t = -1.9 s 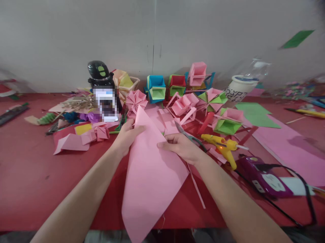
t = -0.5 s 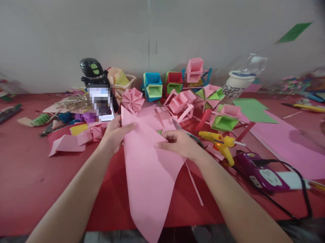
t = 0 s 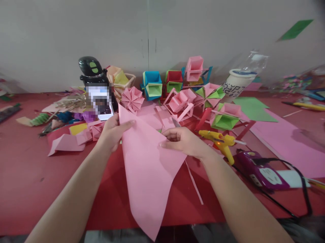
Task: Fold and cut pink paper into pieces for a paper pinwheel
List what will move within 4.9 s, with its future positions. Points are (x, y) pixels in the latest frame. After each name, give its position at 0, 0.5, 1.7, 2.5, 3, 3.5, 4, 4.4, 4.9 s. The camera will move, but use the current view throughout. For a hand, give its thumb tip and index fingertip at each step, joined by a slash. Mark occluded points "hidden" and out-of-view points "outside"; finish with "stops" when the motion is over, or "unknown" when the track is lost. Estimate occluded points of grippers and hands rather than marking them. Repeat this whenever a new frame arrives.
pink paper sheet: (149, 169) (148, 168) (148, 167) (156, 168) (157, 170) (165, 172) stops
left hand: (137, 122)/(133, 118) (136, 121)/(132, 117) (134, 118)/(130, 117) (115, 109)/(115, 113) (118, 109)/(116, 107) (124, 116)/(121, 115) stops
right hand: (160, 146)/(159, 141) (160, 145)/(160, 145) (160, 144)/(163, 146) (165, 148)/(169, 148) (165, 147)/(168, 150) (167, 139)/(169, 144) (166, 138)/(168, 142) (165, 140)/(168, 145) (165, 141)/(168, 145)

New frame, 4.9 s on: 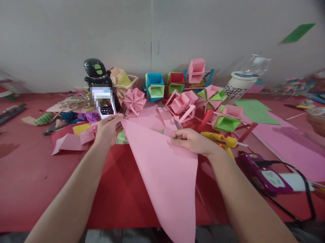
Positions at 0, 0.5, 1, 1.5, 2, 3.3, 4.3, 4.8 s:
pink paper sheet: (165, 174) (164, 174) (164, 174) (164, 174) (164, 174) (146, 131) (160, 123) (145, 131)
right hand: (167, 142)/(170, 146) (169, 146)/(169, 146) (168, 144)/(169, 145) (168, 144)/(169, 147) (168, 144)/(170, 149) (150, 153)/(149, 125) (184, 118)/(188, 108) (148, 166)/(142, 147)

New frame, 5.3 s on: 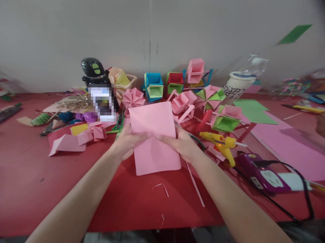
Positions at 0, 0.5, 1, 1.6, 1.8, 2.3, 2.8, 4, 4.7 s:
pink paper sheet: (154, 138) (154, 143) (155, 147) (159, 149) (158, 148) (161, 149) (164, 148) (165, 146) (165, 146)
left hand: (153, 133)/(151, 122) (144, 125)/(138, 117) (138, 121)/(136, 112) (139, 121)/(137, 114) (140, 122)/(138, 115) (140, 120)/(140, 119) stops
right hand: (158, 136)/(160, 120) (156, 142)/(156, 129) (158, 141)/(158, 127) (161, 136)/(160, 125) (161, 139)/(160, 125) (161, 135)/(162, 124) (163, 135)/(165, 124) (164, 134)/(169, 122) (165, 134)/(169, 122)

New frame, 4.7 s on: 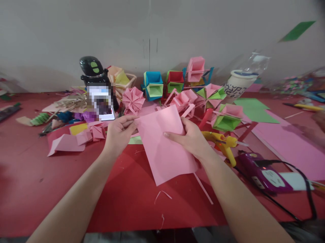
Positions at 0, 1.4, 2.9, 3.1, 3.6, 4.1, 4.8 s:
pink paper sheet: (165, 145) (163, 156) (160, 158) (162, 160) (163, 160) (167, 163) (166, 163)
right hand: (165, 133)/(169, 121) (169, 126)/(168, 129) (175, 121)/(174, 126) (173, 122)/(173, 127) (176, 119)/(176, 123) (180, 115)/(179, 117) (181, 115)/(178, 115)

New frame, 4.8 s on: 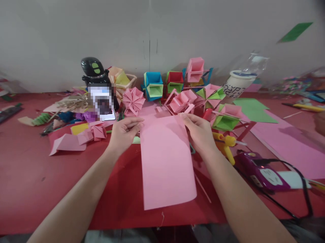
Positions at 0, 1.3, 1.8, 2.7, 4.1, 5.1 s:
pink paper sheet: (167, 162) (163, 147) (159, 142) (170, 179) (150, 163) (148, 168)
left hand: (144, 125)/(144, 121) (137, 120)/(136, 116) (135, 119)/(133, 115) (145, 135)/(145, 134) (136, 138)/(135, 141) (151, 140)/(155, 145)
right hand: (180, 115)/(178, 115) (173, 123)/(174, 132) (173, 124)/(174, 133) (166, 146)/(172, 153) (170, 140)/(180, 148) (160, 143)/(158, 144)

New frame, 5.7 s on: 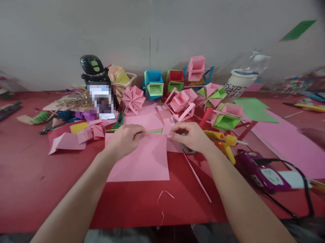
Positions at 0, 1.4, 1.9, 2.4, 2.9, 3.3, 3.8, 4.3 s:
pink paper sheet: (141, 159) (150, 160) (154, 150) (156, 139) (151, 139) (148, 158) (149, 161) (150, 162)
left hand: (141, 133)/(145, 137) (141, 137)/(142, 139) (130, 134)/(127, 136) unknown
right hand: (170, 134)/(171, 136) (169, 133)/(168, 136) (178, 127)/(178, 130) (184, 122)/(184, 125) (181, 119)/(179, 121) (172, 131)/(168, 133) (161, 137)/(160, 142) (160, 138)/(160, 141)

